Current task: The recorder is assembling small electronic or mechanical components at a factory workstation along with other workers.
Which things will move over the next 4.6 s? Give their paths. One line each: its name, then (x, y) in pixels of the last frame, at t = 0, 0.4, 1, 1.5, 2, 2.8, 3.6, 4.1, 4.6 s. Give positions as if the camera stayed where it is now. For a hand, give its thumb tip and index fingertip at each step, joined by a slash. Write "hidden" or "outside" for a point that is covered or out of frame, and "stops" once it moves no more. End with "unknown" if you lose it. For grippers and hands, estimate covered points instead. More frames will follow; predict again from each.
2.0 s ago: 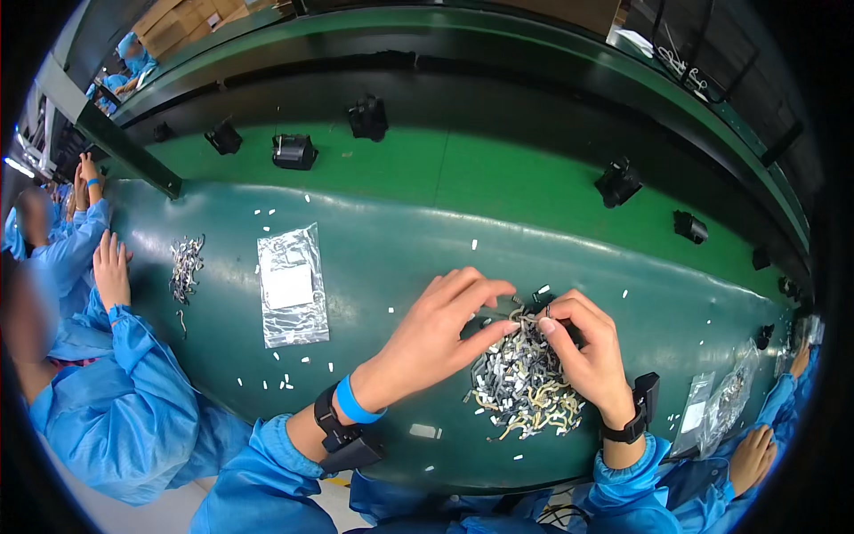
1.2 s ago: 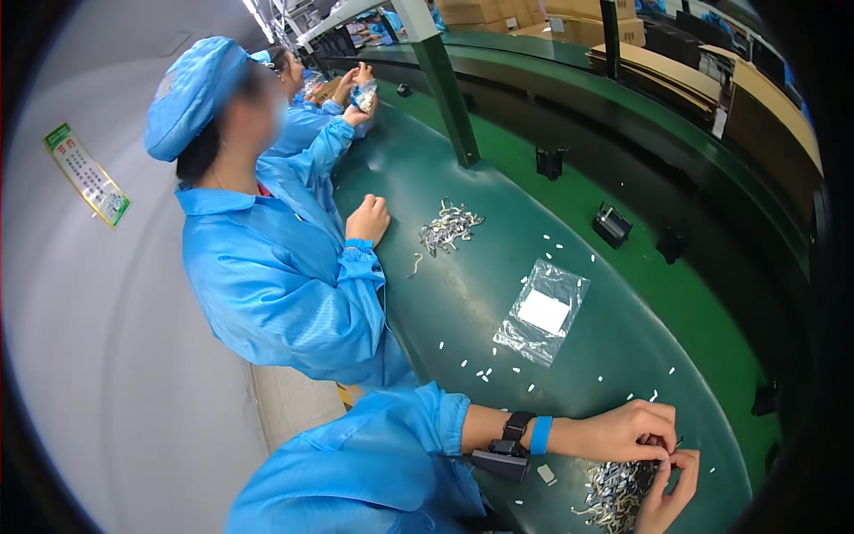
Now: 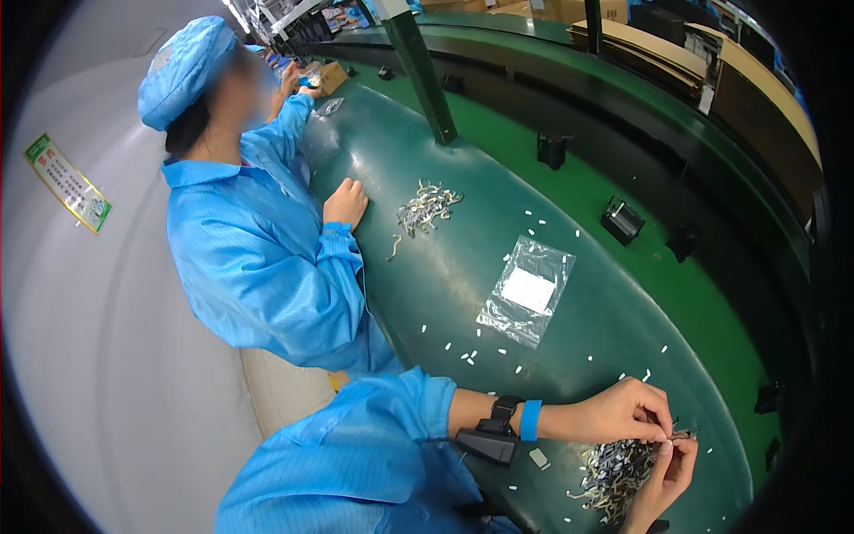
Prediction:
short beige cable with dark tip: (677, 435) (665, 417) (648, 433) (635, 432) (644, 408) (643, 409) (652, 417) (647, 413) (643, 408)
left hand: (660, 437)/(665, 436) (649, 415)/(662, 407) (636, 433)/(648, 423) (624, 437)/(632, 431) (636, 413)/(641, 410) (628, 407)/(639, 403) (641, 415)/(650, 409) (635, 411)/(650, 406) (624, 404)/(634, 403)
right hand: (666, 444)/(667, 445) (665, 430)/(667, 427) (642, 442)/(648, 435) (632, 444)/(649, 420) (636, 420)/(640, 412) (639, 420)/(642, 420) (648, 426)/(651, 426) (638, 427)/(644, 427) (640, 431)/(642, 429)

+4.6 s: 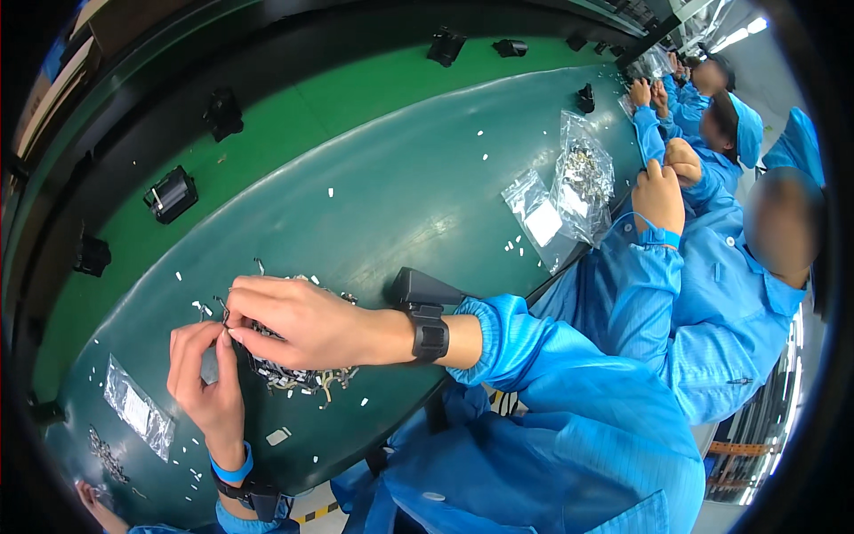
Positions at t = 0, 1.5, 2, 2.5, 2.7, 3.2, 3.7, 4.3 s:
short beige cable with dark tip: (224, 320) (249, 309) (250, 296) hidden hidden hidden hidden (264, 275)
left hand: (222, 337)/(219, 330) (242, 327)/(237, 316) (254, 301)/(253, 303) (266, 289)/(257, 283) (268, 291)/(259, 287) (265, 289)/(262, 290) (254, 297)/(248, 290) (267, 297)/(263, 293)
right hand: (243, 335)/(246, 326) (264, 306)/(261, 292) (259, 303)/(257, 294) (255, 305)/(265, 288) (255, 298)/(264, 283) (256, 293)/(263, 280) (261, 289)/(274, 280) (272, 271)/(278, 265)

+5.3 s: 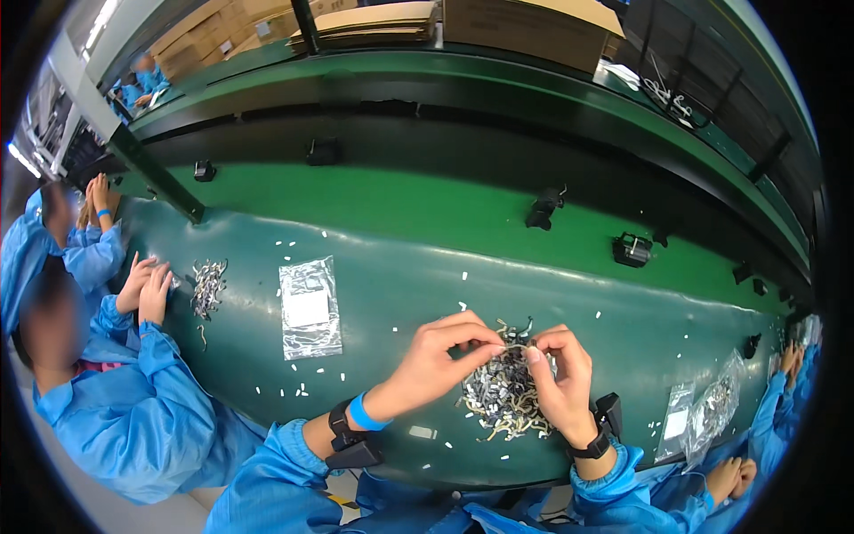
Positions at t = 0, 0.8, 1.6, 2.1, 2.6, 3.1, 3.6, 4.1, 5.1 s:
left hand: (497, 353)/(501, 344) (506, 328)/(501, 328) (515, 335)/(518, 318) (521, 345)/(528, 307) (521, 344)/(527, 302) (514, 340)/(518, 304) (514, 340)/(518, 302) (513, 338)/(517, 300) (505, 326)/(505, 285)
right hand: (529, 352)/(538, 350) (545, 326)/(547, 323) (535, 332)/(539, 330) (526, 338)/(531, 336) (526, 337)/(531, 334) (524, 342)/(530, 340) (523, 342)/(529, 339) (526, 341)/(531, 341) (544, 331)/(551, 334)

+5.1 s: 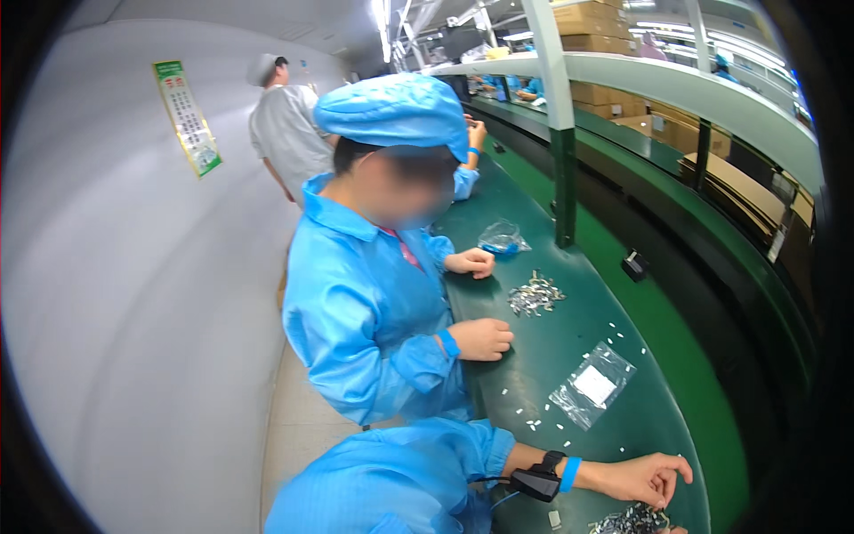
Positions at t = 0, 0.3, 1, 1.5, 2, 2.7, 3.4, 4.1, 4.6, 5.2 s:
short beige cable with dark tip: hidden hidden hidden hidden hidden (654, 523) (651, 526) (669, 510) (681, 498) (690, 492)
left hand: (658, 507)/(684, 483) (659, 504)/(684, 479) (660, 503)/(684, 479) (660, 500)/(685, 477) (661, 499)/(687, 476) (651, 505)/(679, 485) (648, 509)/(675, 491) (641, 485)/(664, 467) (657, 489)/(705, 426) unknown
right hand: (667, 529)/outside (668, 527)/(667, 531) (666, 526)/(663, 532) (667, 528)/(665, 533) (668, 528)/(666, 533) (657, 533)/outside outside (649, 517)/(650, 519) (681, 508)/(681, 510) unknown

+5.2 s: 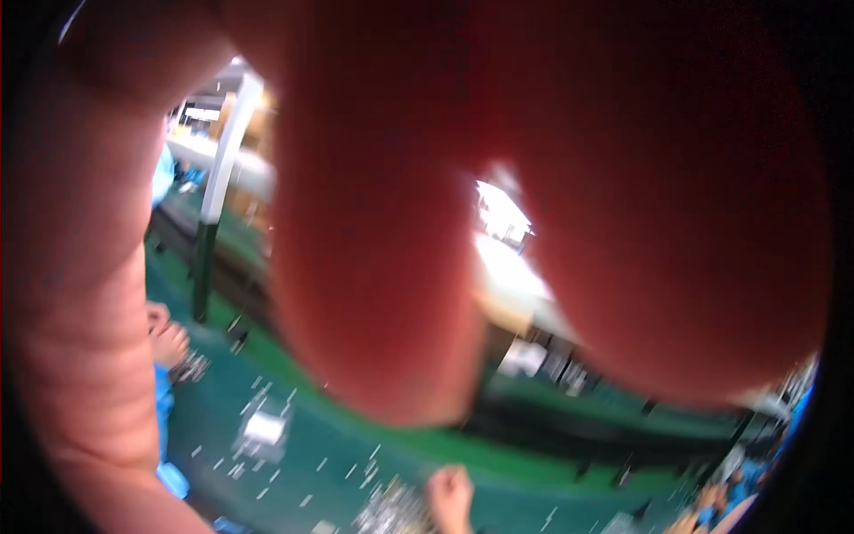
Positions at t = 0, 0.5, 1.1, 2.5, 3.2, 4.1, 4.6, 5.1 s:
short beige cable with dark tip: (405, 447) (408, 443) (402, 458) (436, 457) (434, 451) (407, 451) hidden hidden
right hand: (464, 442)/(464, 441) (416, 448)/(418, 451) (413, 464)/(416, 466) (447, 460)/(445, 465) (439, 456)/(439, 459) (418, 454)/(419, 455) unknown

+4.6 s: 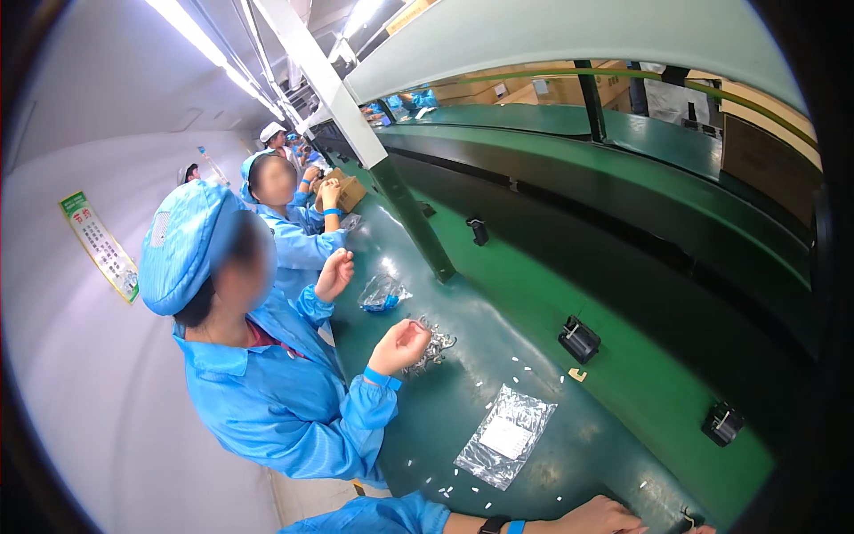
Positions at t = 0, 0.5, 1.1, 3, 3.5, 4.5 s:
short beige cable with dark tip: hidden hidden (697, 502) hidden (692, 495) (663, 473)
left hand: (643, 533)/outside (635, 532)/(613, 531) (648, 507)/(619, 514) (640, 497)/(614, 502) (636, 497)/(623, 498) (613, 477)/(587, 476)

